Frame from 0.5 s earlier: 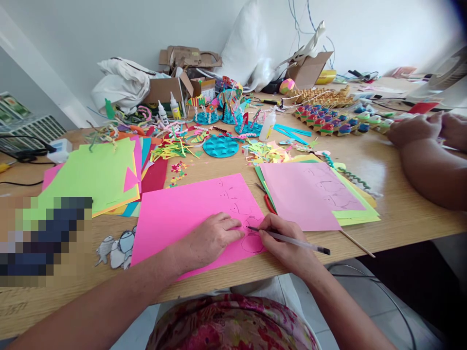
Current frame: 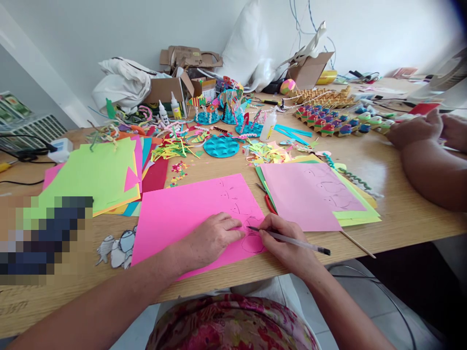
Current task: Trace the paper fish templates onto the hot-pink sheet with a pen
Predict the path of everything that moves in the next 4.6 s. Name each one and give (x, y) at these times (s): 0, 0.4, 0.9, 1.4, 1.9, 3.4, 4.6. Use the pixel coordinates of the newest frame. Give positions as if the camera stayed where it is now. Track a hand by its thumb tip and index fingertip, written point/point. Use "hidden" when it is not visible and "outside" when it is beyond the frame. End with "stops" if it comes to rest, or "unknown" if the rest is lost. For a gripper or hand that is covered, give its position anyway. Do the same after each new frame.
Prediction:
clear ballpoint pen with black cap: (289, 240) (288, 240) (288, 240) (314, 255) (299, 263) (290, 262) (288, 260)
left hand: (235, 236)/(247, 236) (235, 237)/(247, 236) (235, 237)/(248, 236) (231, 231)/(244, 233) (233, 268)/(246, 268) (234, 266)/(249, 254) (235, 267)/(249, 255)
right hand: (262, 232)/(262, 236) (262, 232)/(262, 237) (262, 232)/(262, 236) (278, 235)/(277, 240) (266, 249)/(264, 253) (261, 249)/(260, 253) (259, 246)/(256, 249)

